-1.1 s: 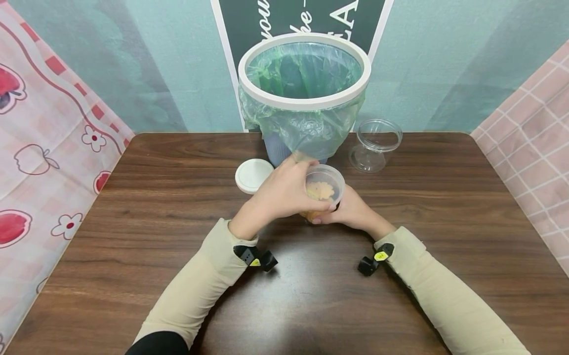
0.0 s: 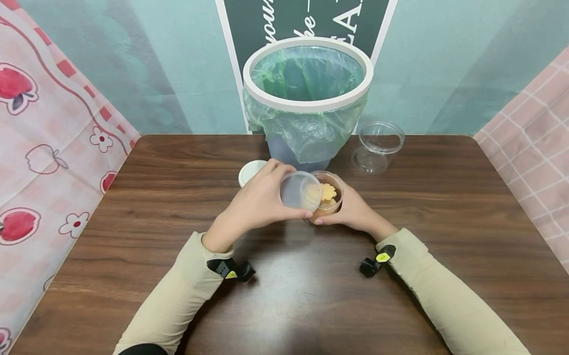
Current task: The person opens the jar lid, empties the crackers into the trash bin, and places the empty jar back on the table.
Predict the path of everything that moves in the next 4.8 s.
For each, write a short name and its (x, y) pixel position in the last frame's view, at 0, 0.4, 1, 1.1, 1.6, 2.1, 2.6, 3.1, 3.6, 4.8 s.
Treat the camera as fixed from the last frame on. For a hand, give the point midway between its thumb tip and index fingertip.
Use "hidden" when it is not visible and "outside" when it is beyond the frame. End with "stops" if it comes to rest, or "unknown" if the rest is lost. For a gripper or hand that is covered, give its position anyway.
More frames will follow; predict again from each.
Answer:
translucent round plastic lid: (300, 193) (291, 187) (270, 174) (268, 173) (256, 169) (252, 171) (248, 171) (247, 173) (246, 173) (248, 178)
left hand: (308, 195) (298, 187) (278, 172) (276, 171) (263, 167) (257, 169) (254, 169) (252, 169) (252, 171) (252, 177)

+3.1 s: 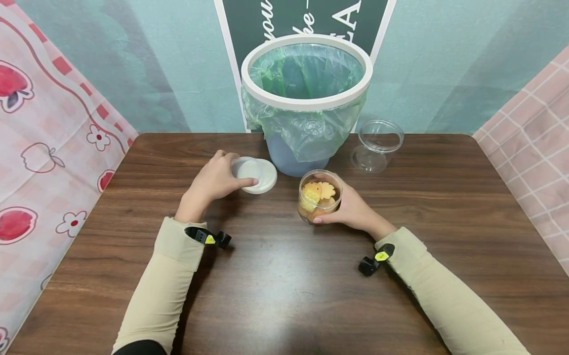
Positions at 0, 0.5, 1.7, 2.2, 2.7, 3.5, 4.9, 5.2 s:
left hand: (250, 168) (250, 170) (251, 176) (250, 176) (250, 177) (251, 178) (256, 179) (256, 179)

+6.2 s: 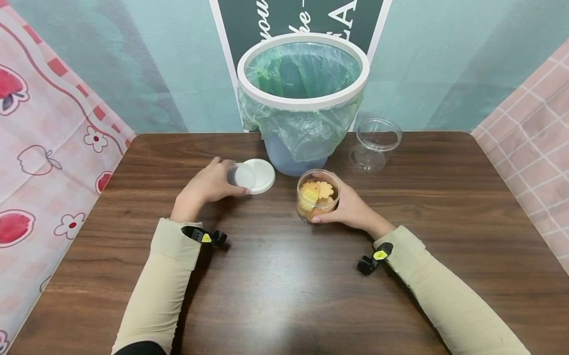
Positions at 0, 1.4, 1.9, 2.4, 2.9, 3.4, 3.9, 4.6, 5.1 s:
translucent round plastic lid: (241, 176) (218, 177) stops
clear plastic jar: (317, 195) (318, 196) (317, 196) (317, 196) (317, 196) (318, 198) (318, 198) (321, 198) (338, 200)
bunch of yellow crackers: (316, 194) (316, 195) (315, 195) (316, 195) (316, 195) (316, 197) (316, 197) (319, 196) (336, 199)
left hand: (246, 179) (224, 177) (223, 169) (219, 145) (213, 96) (225, 66) (253, 75) (256, 79) unknown
right hand: (317, 197) (317, 198) (317, 198) (317, 198) (317, 198) (318, 199) (318, 201) (320, 200) (337, 204)

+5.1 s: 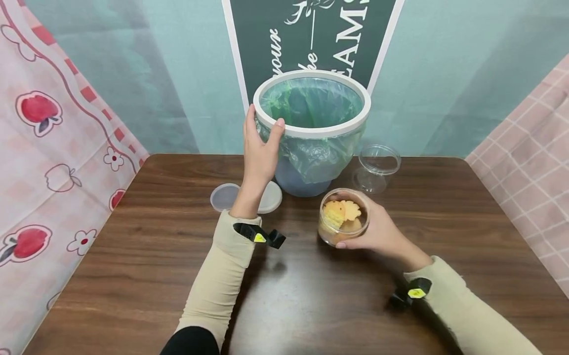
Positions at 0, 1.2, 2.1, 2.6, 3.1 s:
clear plastic jar: (343, 217) (405, 99) (378, 67) (354, 74) (344, 82)
bunch of yellow crackers: (341, 216) (402, 104) (382, 72) (355, 81) (343, 92)
right hand: (342, 220) (402, 99) (383, 68) (362, 67) (349, 78)

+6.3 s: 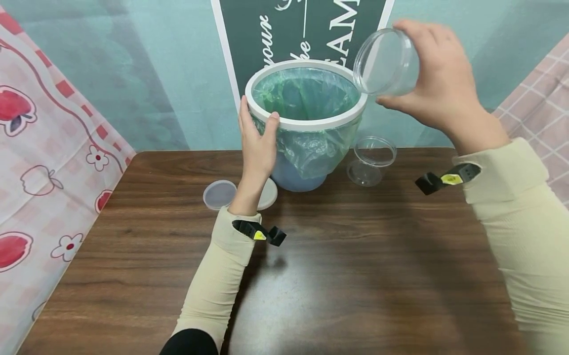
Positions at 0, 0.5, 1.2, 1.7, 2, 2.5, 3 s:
clear plastic jar: (387, 64) (433, 98) (440, 136) (427, 150) (419, 158) (409, 162) (410, 163)
right hand: (396, 62) (436, 91) (447, 126) (435, 140) (428, 147) (418, 153) (418, 154)

